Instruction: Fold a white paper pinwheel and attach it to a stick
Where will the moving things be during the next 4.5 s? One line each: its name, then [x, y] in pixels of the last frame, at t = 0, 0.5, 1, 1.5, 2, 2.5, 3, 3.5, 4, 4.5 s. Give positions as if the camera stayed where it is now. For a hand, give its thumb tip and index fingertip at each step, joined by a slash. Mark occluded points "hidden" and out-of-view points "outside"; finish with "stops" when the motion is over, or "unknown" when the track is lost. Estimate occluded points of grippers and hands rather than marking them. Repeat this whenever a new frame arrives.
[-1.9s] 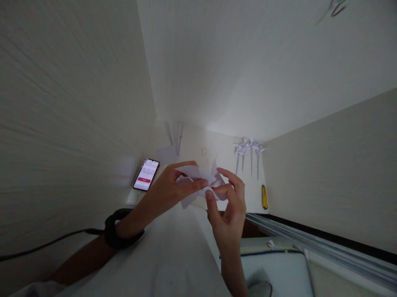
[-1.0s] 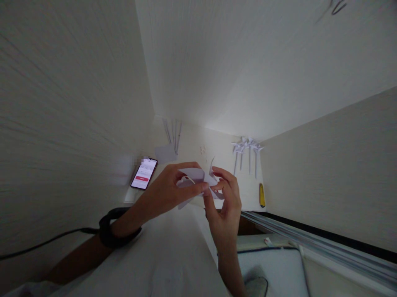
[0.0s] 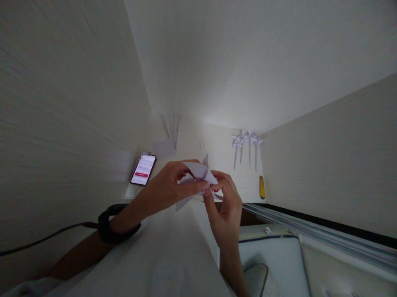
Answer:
white paper pinwheel without a stick: [202, 177] [201, 174] [202, 174] [200, 178] [203, 180] [204, 181] [201, 177] [201, 177] [197, 170] [199, 171]
left hand: [208, 183]/[209, 186] [203, 174]/[205, 177] [203, 173]/[201, 177] [203, 173]/[199, 175] [209, 190]/[212, 177] [198, 188]/[210, 183] [200, 176]/[200, 178] [201, 174]/[202, 176] [197, 166]/[197, 168] [195, 166]/[195, 168]
right hand: [206, 189]/[208, 195] [205, 184]/[205, 188] [205, 184]/[207, 190] [206, 188]/[207, 194] [207, 188]/[209, 193] [209, 188]/[210, 193] [209, 189]/[208, 192] [209, 189]/[209, 192] [206, 183]/[204, 186] [219, 176]/[220, 162]

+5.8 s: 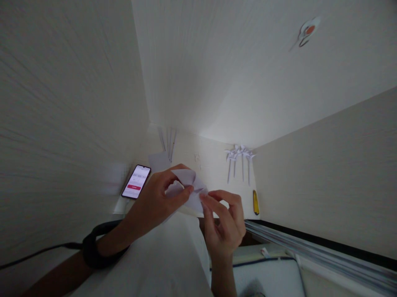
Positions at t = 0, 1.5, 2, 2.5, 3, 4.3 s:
white paper pinwheel without a stick: [194, 190] [202, 201] [202, 200] [201, 198] stops
left hand: [191, 185]/[191, 188] [199, 195]/[198, 191] [198, 196]/[201, 194] [197, 196]/[200, 193] [198, 197]/[203, 194] [200, 195]/[202, 188]
right hand: [207, 203]/[202, 197] [215, 209]/[216, 213] [215, 202]/[218, 210] [206, 199]/[210, 205] [203, 205]/[207, 210] [203, 201]/[208, 207]

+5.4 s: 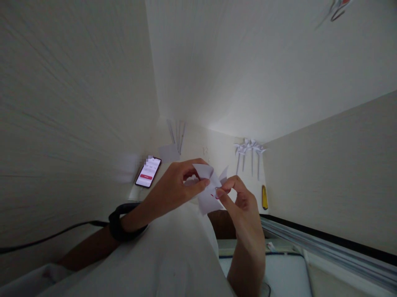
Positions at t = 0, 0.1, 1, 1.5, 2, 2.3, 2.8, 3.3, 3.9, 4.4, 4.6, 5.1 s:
right hand: [217, 189]/[222, 196] [217, 189]/[222, 195] [211, 186]/[215, 190] [215, 187]/[217, 189] [217, 185]/[220, 186] [217, 184]/[220, 186] [218, 184]/[220, 186] [219, 184]/[222, 184] [216, 189]/[223, 183] [213, 188]/[225, 172] [211, 189]/[224, 172] [205, 190]/[216, 170]

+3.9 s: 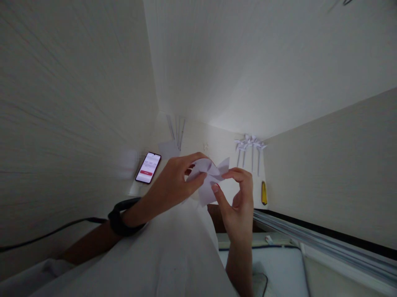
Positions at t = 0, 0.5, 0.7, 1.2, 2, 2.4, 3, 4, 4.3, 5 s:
left hand: [205, 173]/[211, 169] [207, 177]/[213, 173] [208, 176]/[212, 173] [210, 176]/[212, 172] [205, 168]/[206, 168] [203, 165]/[204, 163] [203, 164]/[203, 162] [203, 170]/[208, 170] [205, 172]/[211, 171] [207, 175]/[214, 172]
right hand: [216, 185]/[223, 179] [213, 184]/[226, 168] [211, 185]/[224, 168] [205, 186]/[217, 166] [208, 190]/[232, 161] [213, 191]/[220, 173] [222, 196]/[223, 183] [211, 190]/[211, 190] [216, 182]/[217, 185] [216, 180]/[220, 180]

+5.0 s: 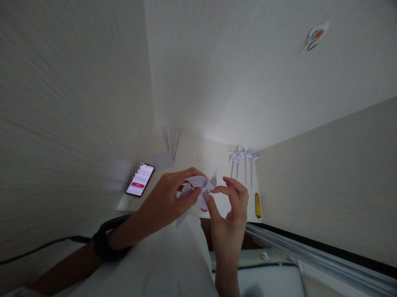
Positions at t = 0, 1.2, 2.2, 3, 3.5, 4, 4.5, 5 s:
white paper pinwheel without a stick: [203, 191] [207, 196] [217, 200] [217, 192] [212, 196] [211, 197] [212, 196] [215, 196]
left hand: [199, 189]/[206, 186] [199, 196]/[207, 186] [210, 204]/[213, 190] [207, 194]/[207, 185] [206, 192]/[205, 191] [206, 194]/[206, 194] [207, 179]/[207, 196] [211, 195]/[217, 200]
right hand: [208, 194]/[212, 193] [209, 202]/[210, 193] [217, 196]/[217, 197] [222, 196]/[223, 197] [212, 200]/[213, 197] [213, 200]/[214, 197] [216, 198]/[216, 196] [217, 196]/[217, 196]

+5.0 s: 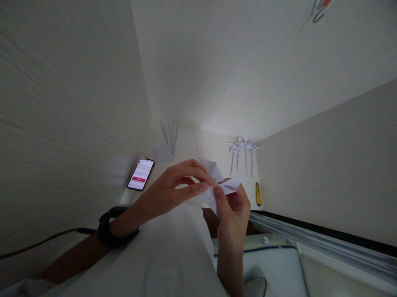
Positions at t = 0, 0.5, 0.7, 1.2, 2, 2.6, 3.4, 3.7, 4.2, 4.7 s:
left hand: [209, 184]/[215, 188] [207, 182]/[209, 181] [209, 180]/[209, 180] [207, 177]/[204, 166] [205, 176]/[202, 175] [205, 185]/[206, 185] [207, 179]/[203, 180] [206, 181]/[201, 177] [208, 185]/[201, 162] [208, 184]/[204, 160]

